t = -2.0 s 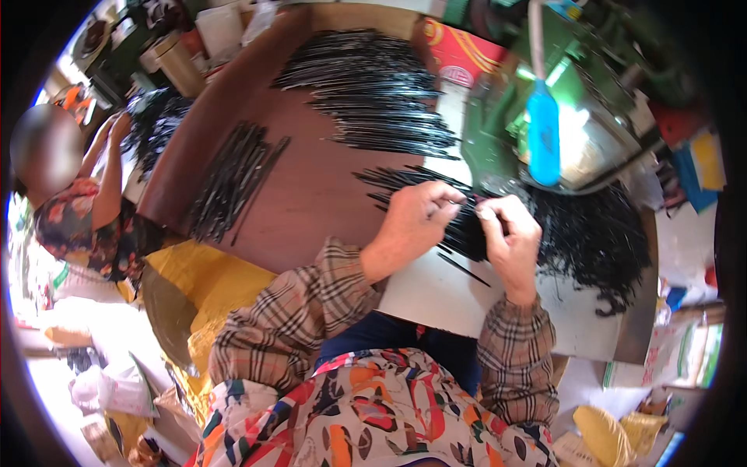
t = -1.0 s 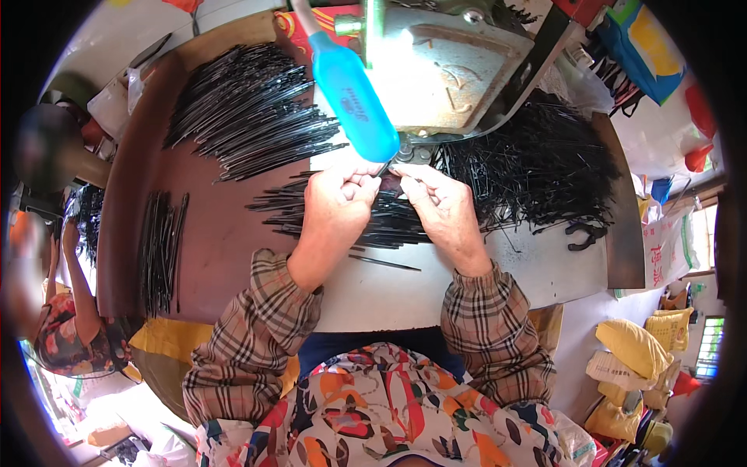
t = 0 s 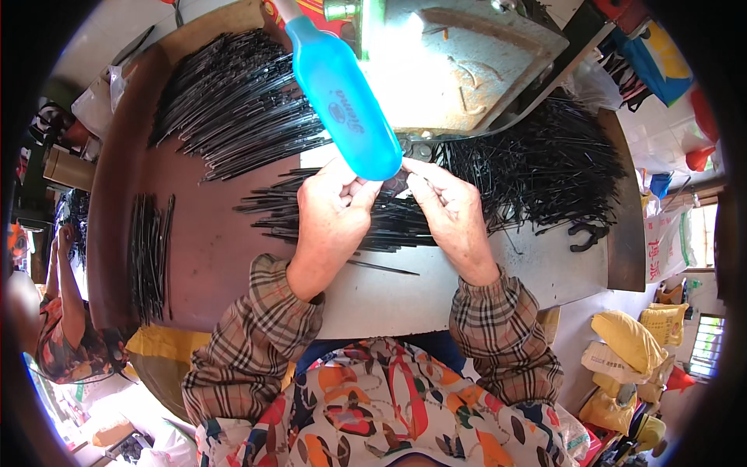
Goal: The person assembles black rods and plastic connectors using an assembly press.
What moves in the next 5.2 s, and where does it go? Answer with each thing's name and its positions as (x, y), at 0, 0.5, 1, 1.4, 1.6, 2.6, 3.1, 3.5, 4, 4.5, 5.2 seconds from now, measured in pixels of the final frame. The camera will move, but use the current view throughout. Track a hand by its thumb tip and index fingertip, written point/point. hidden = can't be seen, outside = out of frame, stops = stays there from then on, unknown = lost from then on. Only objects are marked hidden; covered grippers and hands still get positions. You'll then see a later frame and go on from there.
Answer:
short black channel strut: hidden hidden hidden hidden hidden (377, 200) (396, 214) (394, 197) (364, 201) (390, 213) (428, 232)
thin black wire link: (406, 155) (412, 151) hidden hidden hidden hidden hidden hidden hidden hidden (440, 211)
left hand: (377, 182)/(381, 165) (377, 171)/(382, 158) (381, 161)/(389, 148) (371, 169)/(387, 155) (368, 179)/(384, 161) (338, 189)/(340, 190) (388, 219)/(389, 216) (373, 220)/(372, 220) (348, 227)/(348, 223) (383, 226)/(382, 223) (301, 158)/(299, 152)
right hand: (413, 179)/(405, 162) (419, 168)/(412, 165) (415, 162)/(409, 161) (417, 163)/(402, 161) (413, 167)/(407, 162) (385, 243)/(387, 192) (405, 194)/(398, 193) (453, 146)/(516, 100) (482, 160)/(509, 138) (412, 212)/(405, 207) (430, 221)/(427, 219)

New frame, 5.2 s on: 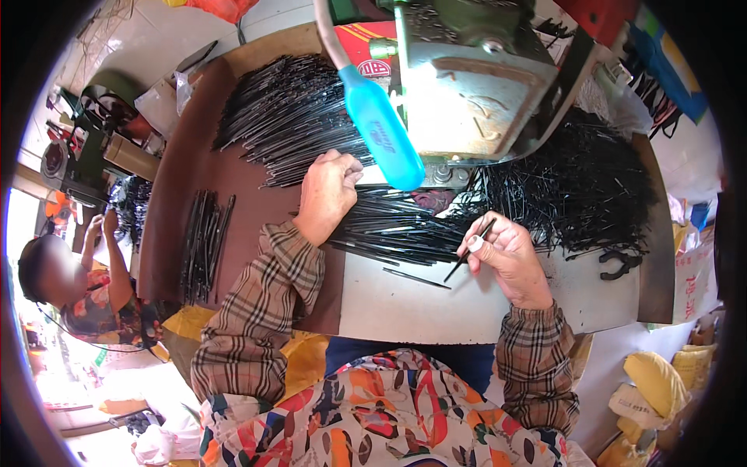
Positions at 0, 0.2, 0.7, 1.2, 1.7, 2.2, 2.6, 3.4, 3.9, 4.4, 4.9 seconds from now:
short black channel strut: (469, 251) (469, 251) (468, 229) (463, 214) (463, 216) (464, 206) (465, 208) (457, 204) (493, 187) (496, 188) (499, 178)
thin black wire link: (481, 231) (481, 231) (467, 210) (451, 189) (452, 190) (453, 174) hidden hidden hidden hidden hidden
long black jointed rib: hidden (378, 164) (367, 160) (433, 199) (435, 200) (436, 183) hidden hidden (443, 186) (446, 185) (456, 167)
left hand: (359, 175)/(358, 169) (367, 175)/(365, 169) (360, 155)/(358, 151) (428, 219)/(435, 191) (432, 221)/(437, 195) (431, 199)/(439, 179) (419, 211)/(441, 174) (416, 204)/(441, 173) (420, 188)/(418, 192) (426, 185)/(423, 192) (429, 171)/(431, 170)
right hand: (471, 240)/(469, 239) (468, 241)/(468, 242) (460, 214)/(457, 217) (454, 204)/(448, 201) (455, 203)/(446, 200) (457, 184)/(447, 183) (463, 181)/(450, 187) (456, 185)/(448, 195) (479, 178)/(473, 178) (482, 180)/(479, 177) (488, 167)/(484, 166)

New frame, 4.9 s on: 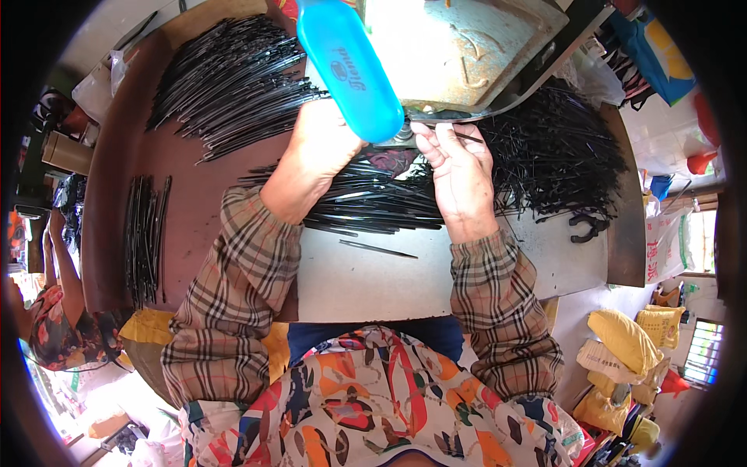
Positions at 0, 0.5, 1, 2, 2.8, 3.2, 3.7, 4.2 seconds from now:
short black channel strut: (458, 133) (458, 131) (441, 164) (383, 267) (358, 252) stops
long black jointed rib: (411, 121) (412, 121) (402, 151) (371, 238) (356, 236) (366, 234) (365, 219) (370, 217)
long thin black tipped rod: hidden hidden hidden hidden (544, 213) (524, 209) (412, 231) (408, 229)
left hand: (382, 126)/(384, 126) (377, 114)/(369, 125) (374, 137)/(361, 146) (353, 207)/(360, 220) (369, 190)/(366, 161) (392, 195)/(397, 173) (392, 170)/(394, 148) (397, 171)/(402, 148)
right hand: (445, 122)/(441, 121) (449, 120)/(444, 120) (441, 165)/(446, 135) (552, 339)/(524, 301) (558, 207)/(560, 196) (527, 199)/(524, 185) (401, 159)/(396, 159) (404, 160)/(398, 163)

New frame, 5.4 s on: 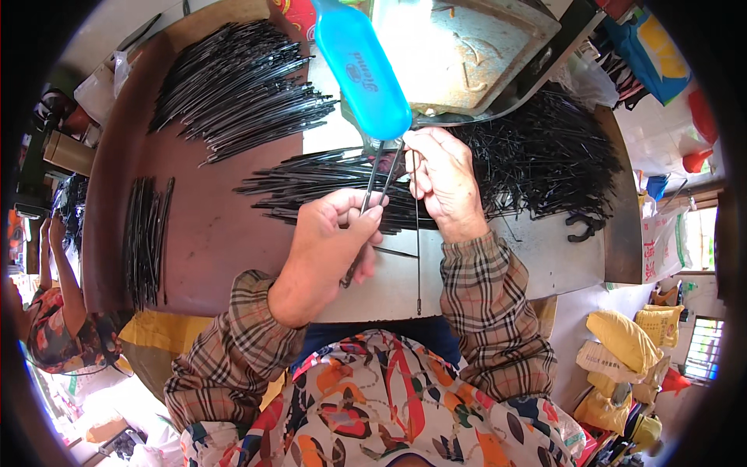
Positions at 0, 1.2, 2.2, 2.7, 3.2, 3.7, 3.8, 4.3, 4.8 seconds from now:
long black jointed rib: (366, 208) (377, 198) (164, 222) hidden hidden hidden hidden hidden hidden
long thin black tipped rod: (418, 229) (403, 216) (174, 240) hidden hidden hidden hidden hidden hidden
short black channel strut: (388, 251) (388, 251) (372, 246) (396, 255) (367, 226) (386, 168) (387, 162) (376, 161) (375, 161)
left hand: (380, 211)/(386, 206) (390, 192)/(403, 189) (171, 245)/(170, 237) (365, 266)/(391, 248) (364, 232)/(373, 219) (382, 171)/(390, 163) (384, 170)/(391, 164) (372, 170)/(378, 157) (369, 171)/(374, 160)
right hand: (413, 135)/(409, 147) (407, 134)/(404, 145) (384, 235)/(393, 229) (451, 249)/(459, 241) (531, 229)/(536, 224) (429, 180)/(422, 167) (436, 176)/(427, 163) (426, 181)/(419, 167) (427, 179)/(421, 169)

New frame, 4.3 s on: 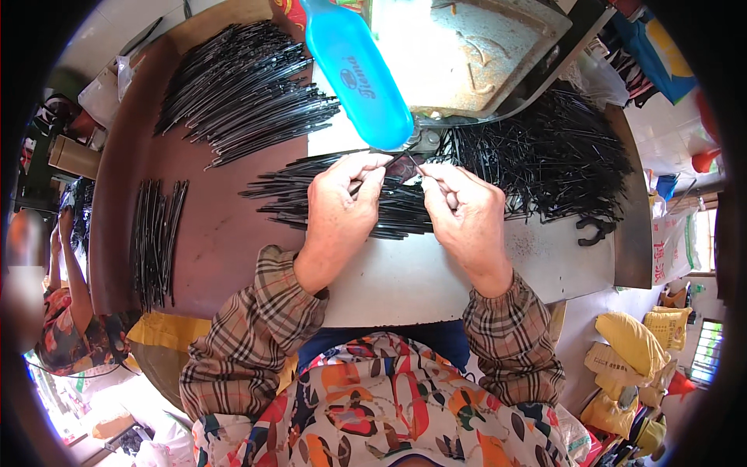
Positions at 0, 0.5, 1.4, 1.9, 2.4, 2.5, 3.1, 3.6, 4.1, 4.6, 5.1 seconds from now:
short black channel strut: (384, 165) (383, 164) (384, 168) (384, 165) (389, 145) (390, 142) hidden hidden (399, 170) (425, 185) (436, 196)
thin black wire link: (418, 167) (422, 165) (420, 164) (419, 164) (421, 139) (420, 134) (421, 138) (423, 136) (408, 169) (436, 177) (429, 179)
left hand: (380, 173)/(387, 159) (377, 174)/(382, 162) (383, 176)/(397, 165) (379, 175)/(387, 161) (381, 158)/(388, 142) (380, 149)/(388, 131) (376, 147)/(387, 132) (378, 155)/(394, 137) (383, 155)/(388, 149) (416, 184)/(420, 187) (307, 151)/(302, 142)
right hand: (435, 184)/(428, 171) (436, 183)/(430, 172) (433, 183)/(428, 172) (434, 182)/(428, 169) (428, 152)/(425, 152) (426, 149)/(424, 147) (429, 147)/(427, 146) (429, 149)/(427, 149) (414, 175)/(412, 166) (449, 185)/(442, 176) (441, 180)/(435, 180)

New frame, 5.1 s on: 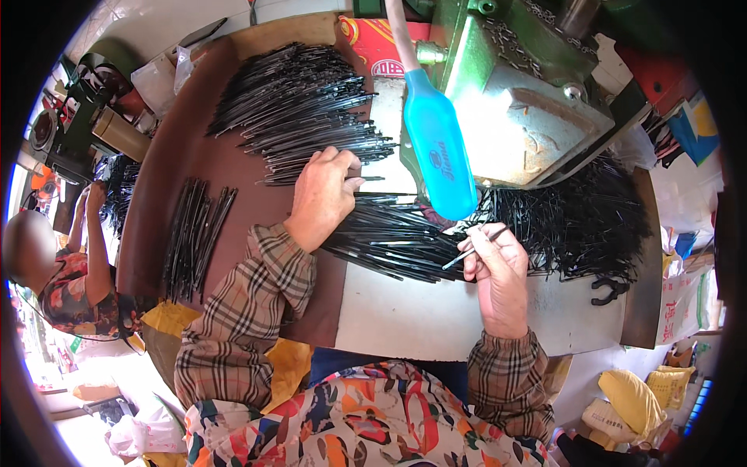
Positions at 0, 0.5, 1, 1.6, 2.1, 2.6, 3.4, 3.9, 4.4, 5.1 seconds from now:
short black channel strut: (474, 249) (471, 231) (470, 231) (475, 225) (480, 224) (477, 224) (494, 208) stops
thin black wire link: (469, 231) (460, 203) (459, 203) (465, 190) hidden hidden hidden hidden hidden hidden
long black jointed rib: (365, 179) (423, 204) (439, 208) (444, 195) hidden hidden (445, 201) (450, 203) (451, 201) (452, 195)
left hand: (358, 184)/(355, 175) (424, 200)/(423, 202) (435, 217)/(440, 202) (440, 208)/(445, 188) (429, 218)/(452, 190) (431, 225)/(452, 187) (418, 205)/(412, 211) (423, 204)/(417, 213) (427, 203)/(421, 212) (434, 196)/(427, 208)
right hand: (479, 234)/(474, 233) (458, 220)/(450, 211) (462, 223)/(452, 209) (467, 207)/(455, 201) (470, 203)/(460, 205) (467, 202)/(459, 207) (484, 198)/(476, 193) (489, 200)/(482, 194) (490, 199)/(487, 195) (490, 195)/(489, 196)

